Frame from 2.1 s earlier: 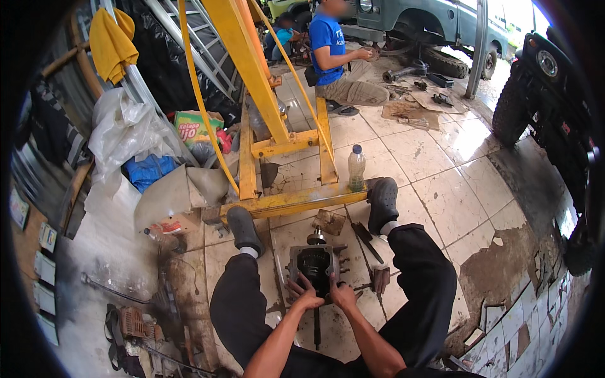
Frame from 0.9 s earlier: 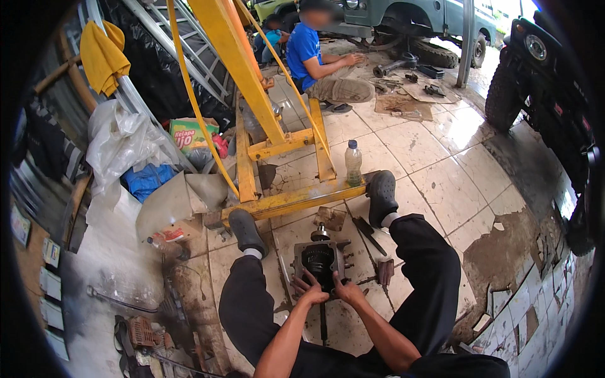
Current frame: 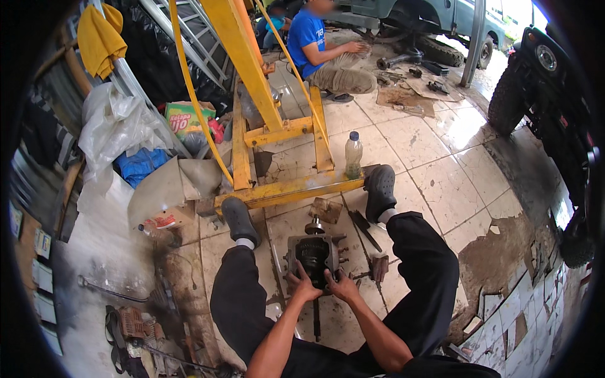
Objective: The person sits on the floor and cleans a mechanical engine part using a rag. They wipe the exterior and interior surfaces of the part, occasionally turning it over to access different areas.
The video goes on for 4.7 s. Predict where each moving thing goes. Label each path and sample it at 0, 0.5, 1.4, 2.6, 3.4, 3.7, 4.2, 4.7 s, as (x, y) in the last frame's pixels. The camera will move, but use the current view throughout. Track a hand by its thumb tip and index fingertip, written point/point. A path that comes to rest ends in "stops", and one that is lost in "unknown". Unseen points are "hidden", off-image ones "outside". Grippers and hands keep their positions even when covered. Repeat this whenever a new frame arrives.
right hand: (326, 273)/(339, 271) (326, 273)/(336, 272) (328, 271)/(337, 266) (323, 266)/(331, 258) (324, 246)/(337, 241) (328, 253)/(338, 255) (323, 264)/(336, 258) (320, 262)/(336, 258)

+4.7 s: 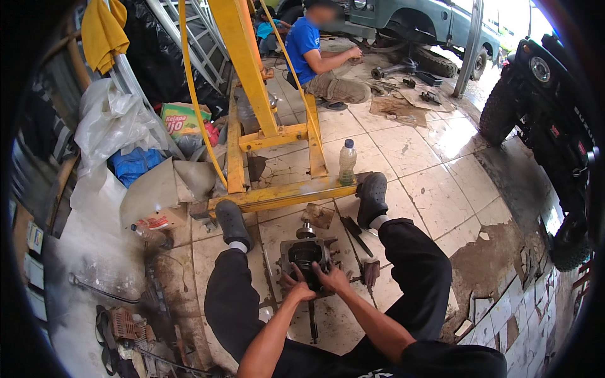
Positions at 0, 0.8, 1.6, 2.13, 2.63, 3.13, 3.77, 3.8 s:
left hand: (321, 294)/(290, 264) (315, 294)/(291, 262) (317, 292)/(290, 262) (315, 286)/(285, 262) (307, 268)/(280, 264) (309, 266)/(282, 261) stops
right hand: (314, 264)/(329, 260) (315, 268)/(332, 272) (313, 272)/(331, 281) (315, 274)/(330, 276) (315, 278)/(329, 269) (318, 261)/(328, 250) (322, 267)/(331, 250) (323, 265)/(332, 248)

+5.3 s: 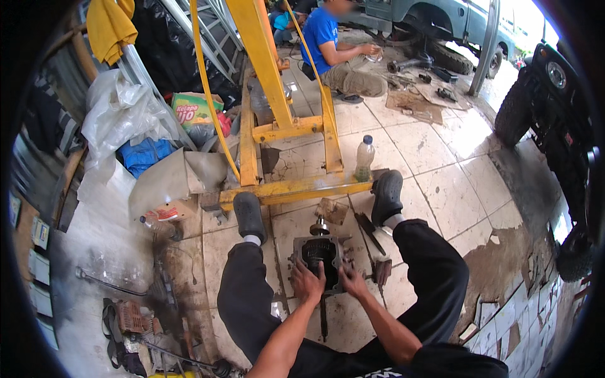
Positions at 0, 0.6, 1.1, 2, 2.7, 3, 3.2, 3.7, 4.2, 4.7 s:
right hand: (339, 269)/(341, 267) (339, 267)/(343, 252) (339, 259)/(344, 248) (333, 263)/(346, 248) (332, 264)/(344, 251) (331, 264)/(346, 246) (330, 276)/(342, 259) (332, 251)/(345, 246) (337, 231)/(348, 243) (330, 269)/(346, 268)

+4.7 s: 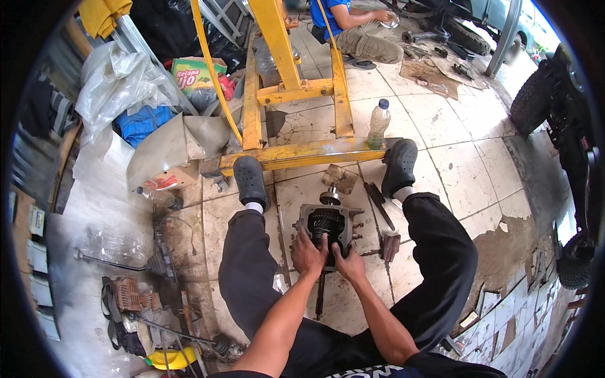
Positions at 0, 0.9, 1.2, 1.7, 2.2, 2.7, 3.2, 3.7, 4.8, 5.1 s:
grey metal gearbox housing with shaft: (325, 235) (326, 235) (324, 236) (327, 237) (336, 232) (337, 230) (336, 234) (352, 239) (351, 240) (348, 237)
left hand: (326, 235)/(300, 227) (326, 234)/(304, 226) (324, 235)/(301, 228) (309, 238)/(299, 234) (305, 237)/(292, 238) (303, 237)/(292, 237) (299, 234)/(288, 233) (349, 252)/(348, 224) (354, 243)/(355, 223) (357, 253)/(352, 230)
right hand: (335, 244)/(351, 243) (342, 228)/(348, 249) (339, 235)/(346, 256) (337, 238)/(346, 254) (326, 236)/(350, 232) (325, 237)/(347, 232) (335, 252)/(337, 257) (398, 200)/(397, 198) (399, 219)/(398, 217) (399, 217)/(395, 216)

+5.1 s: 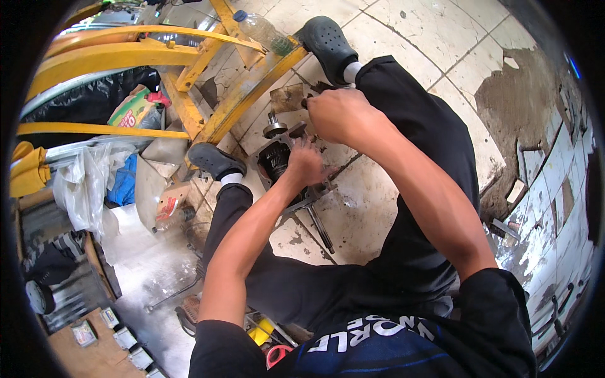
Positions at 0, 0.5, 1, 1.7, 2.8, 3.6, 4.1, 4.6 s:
grey metal gearbox housing with shaft: (288, 170) (281, 177) (279, 177) (279, 177) (275, 180) (281, 176) (284, 175) (291, 163)
left hand: (334, 168)/(319, 145) (364, 157)/(343, 150) (294, 169)/(263, 167) (302, 165)/(270, 165) (301, 166)/(270, 166) unknown
right hand: (323, 120)/(323, 118) (332, 119)/(334, 118) (321, 147)/(322, 137) (326, 151)/(317, 138) unknown

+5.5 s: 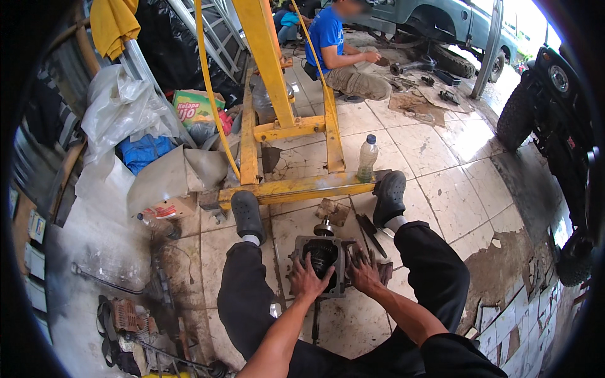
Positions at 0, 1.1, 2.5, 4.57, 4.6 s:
dirty reddish-brown rag: (384, 272) (384, 272) (364, 285) (381, 246) (380, 247)
left hand: (333, 269)/(306, 253) (328, 271)/(307, 250) (359, 260)/(359, 259) (357, 235)/(352, 237) (358, 235)/(352, 237)
right hand: (350, 273)/(349, 256) (348, 283)/(346, 275) (358, 270)/(357, 264) (367, 253)/(361, 240) (364, 253)/(361, 240)

